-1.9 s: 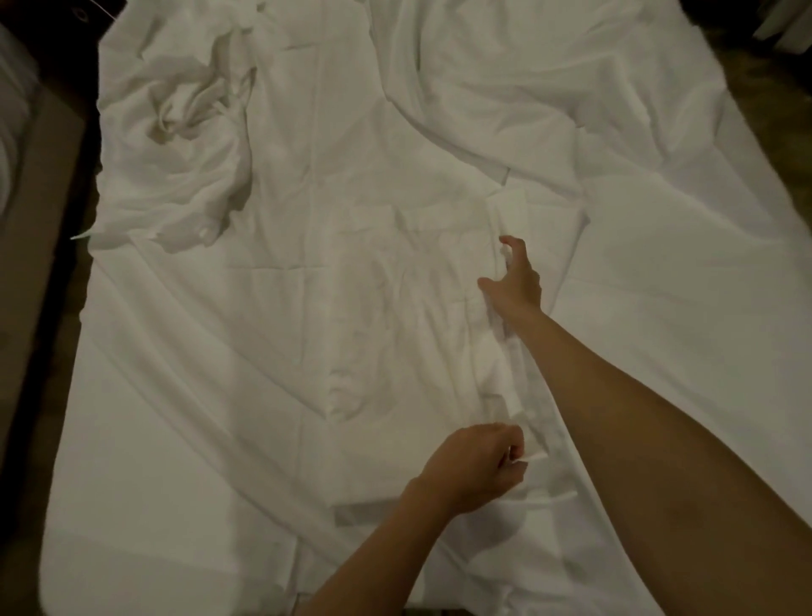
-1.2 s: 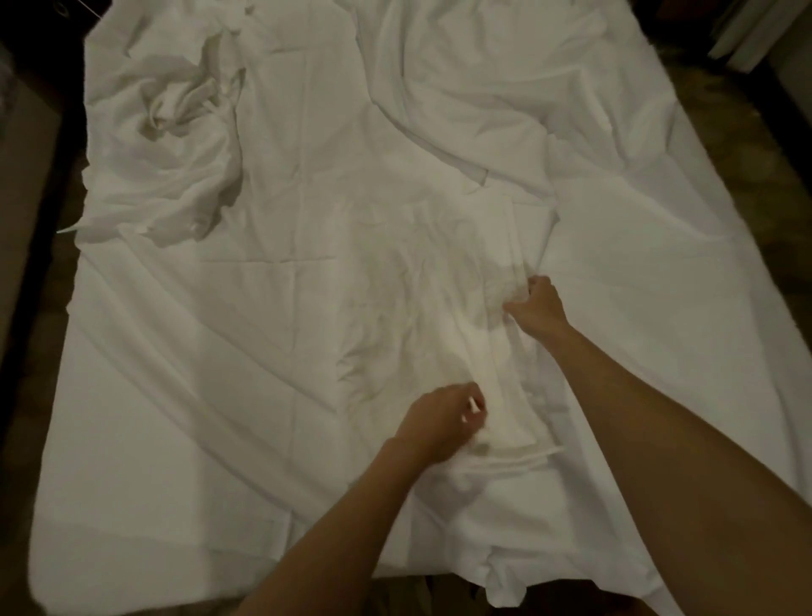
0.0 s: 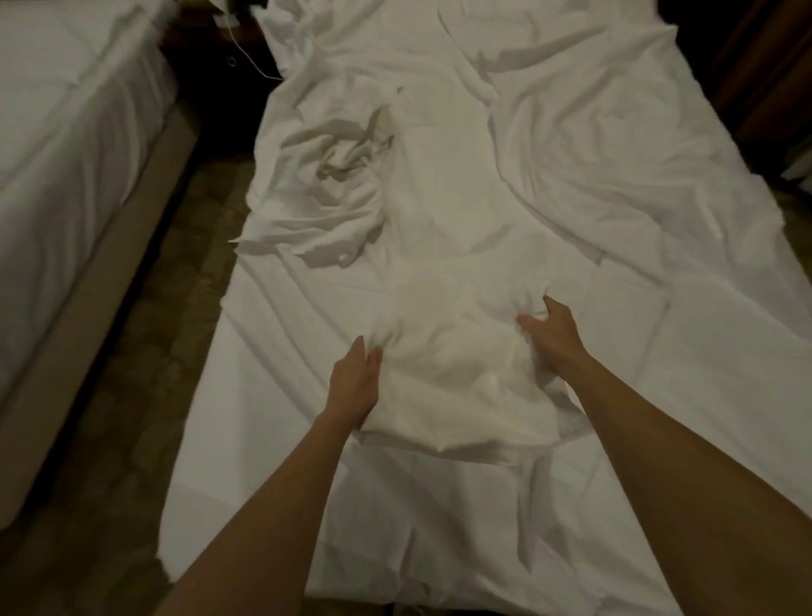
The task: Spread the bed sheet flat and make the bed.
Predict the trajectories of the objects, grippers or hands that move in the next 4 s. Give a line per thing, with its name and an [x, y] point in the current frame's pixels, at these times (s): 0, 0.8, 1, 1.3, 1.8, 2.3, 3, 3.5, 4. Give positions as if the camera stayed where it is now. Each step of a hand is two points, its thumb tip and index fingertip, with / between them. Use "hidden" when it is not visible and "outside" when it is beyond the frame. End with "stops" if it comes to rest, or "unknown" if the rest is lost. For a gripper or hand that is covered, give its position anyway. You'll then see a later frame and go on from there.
white pillowcase: [459, 358] [390, 384] [391, 384] [458, 433] stops
white pillowcase: [324, 184] [324, 184] [324, 184] [324, 184] [324, 184] [324, 184] [325, 196] [326, 164] [358, 144]
left hand: [378, 344]/[371, 344] [316, 475]/[304, 461] [315, 484]/[301, 463] [321, 424]/[300, 385] [312, 341]/[295, 304] [253, 277]/[242, 246] [265, 258]/[268, 246] [265, 217]/[273, 211] [274, 130]/[288, 137]
right hand: [517, 318]/[522, 306] [437, 449]/[466, 433] [449, 456]/[469, 439] [446, 410]/[463, 368] [379, 333]/[395, 298] [302, 266]/[317, 246] [319, 261]/[328, 249] [358, 206]/[353, 195] [407, 169]/[402, 160]

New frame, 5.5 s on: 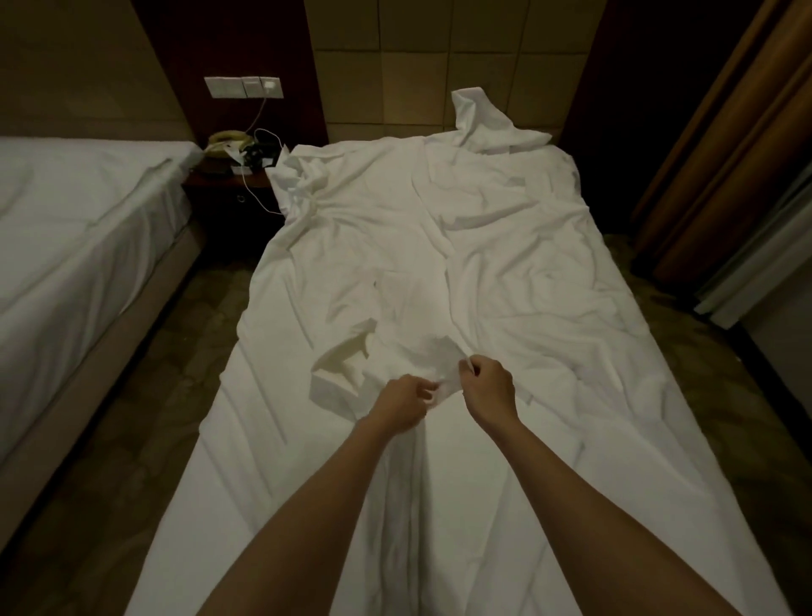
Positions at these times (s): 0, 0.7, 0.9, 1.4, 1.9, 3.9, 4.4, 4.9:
white pillowcase: [387, 356] [358, 344] [356, 347] [330, 385] [289, 390] [346, 359] [372, 156] [387, 310]
left hand: [422, 400]/[432, 394] [375, 398]/[380, 402] [380, 407]/[387, 418] [306, 350]/[318, 361] [252, 384]/[258, 353] [313, 341]/[315, 349] [334, 72]/[338, 61] [314, 330]/[329, 318]
right hand: [466, 362]/[468, 385] [404, 357]/[412, 365] [384, 355]/[408, 332] [406, 385]/[403, 369] [391, 370]/[385, 381] [385, 401]/[404, 381] [407, 119]/[414, 108] [458, 339]/[446, 320]

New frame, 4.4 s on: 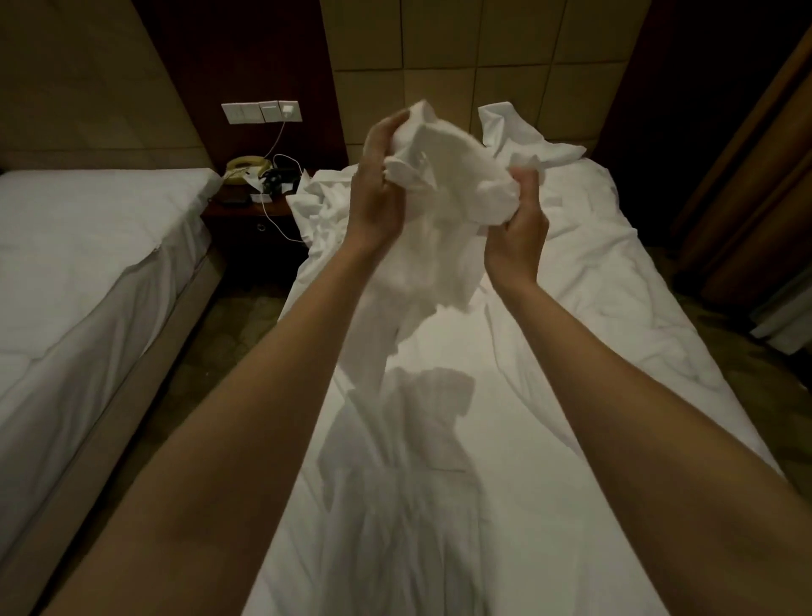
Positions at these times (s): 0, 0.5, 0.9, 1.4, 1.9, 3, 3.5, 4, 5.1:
white pillowcase: [431, 222] [443, 388] [439, 434] [438, 504] [446, 498] [441, 478] [465, 512] [537, 562] [500, 461]
left hand: [405, 147]/[403, 126] [363, 415]/[377, 396] [343, 501]/[351, 496] outside outside/[438, 609] [483, 602]/[486, 598] outside outside [530, 449]/[523, 451]
right hand: [488, 193]/[496, 178] [532, 425]/[514, 399] [552, 524]/[531, 502] outside [557, 603]/[553, 590] [500, 562]/[492, 584] [576, 568]/[567, 579] outside [560, 458]/[562, 452]

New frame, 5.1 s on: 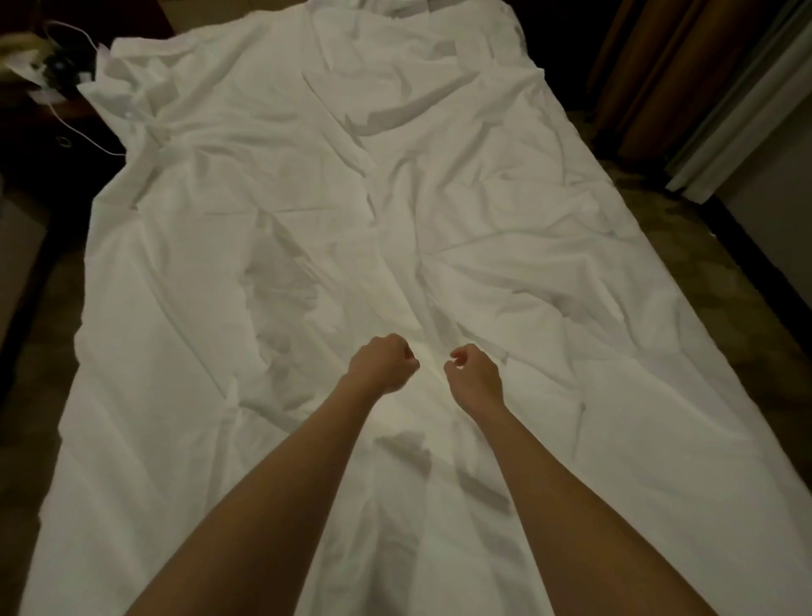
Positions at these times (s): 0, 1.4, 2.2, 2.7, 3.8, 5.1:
white pillowcase: [374, 381] [382, 330] [417, 331] [427, 389] [394, 439] [347, 384]
left hand: [410, 357]/[405, 361] [416, 229]/[413, 246] [515, 274]/[509, 263] [527, 380]/[518, 355] [369, 504]/[359, 477] [215, 461]/[227, 438]
right hand: [451, 359]/[455, 351] [427, 267]/[424, 243] [512, 304]/[515, 306] [554, 375]/[553, 380] [427, 477]/[431, 452] [232, 393]/[240, 403]

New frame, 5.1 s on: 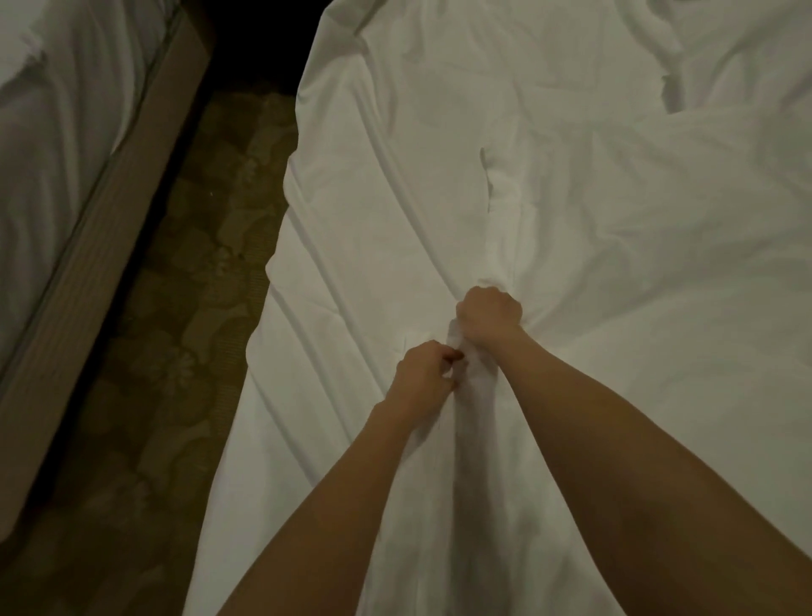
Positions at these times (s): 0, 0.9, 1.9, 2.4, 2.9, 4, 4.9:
white pillowcase: [660, 343] [650, 303] [666, 346] [718, 457] [730, 483] [758, 514] [742, 388]
left hand: [452, 375]/[459, 351] [476, 337]/[479, 307] [462, 402]/[440, 334] [452, 535]/[425, 501] outside outside [509, 318]/[491, 346]
right hand: [468, 301]/[473, 315] [489, 250]/[495, 259] [457, 314]/[459, 274] [481, 492]/[478, 436] outside outside outside

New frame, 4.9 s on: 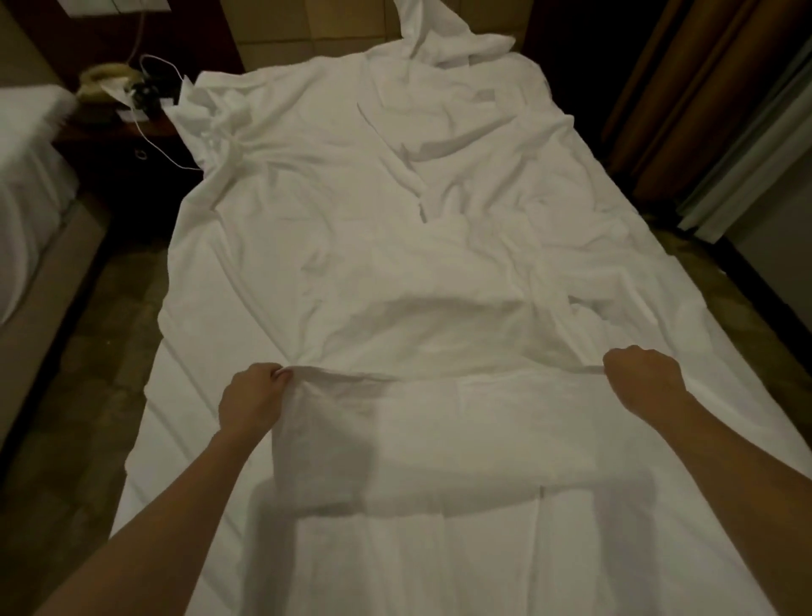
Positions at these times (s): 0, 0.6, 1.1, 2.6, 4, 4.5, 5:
white pillowcase: [444, 375] [434, 321] [427, 298] [434, 302] [433, 371] [442, 376] [441, 375]
left hand: [286, 366]/[284, 388] [287, 250]/[291, 260] [288, 221]/[293, 228] [380, 351]/[353, 322] [325, 474]/[331, 451] [281, 454]/[258, 446] [303, 431]/[301, 434]
right hand: [631, 368]/[625, 365] [547, 248]/[542, 249] [519, 223]/[523, 207] [489, 331]/[496, 304] [560, 519]/[541, 484] [414, 462]/[419, 432] [294, 411]/[321, 398]

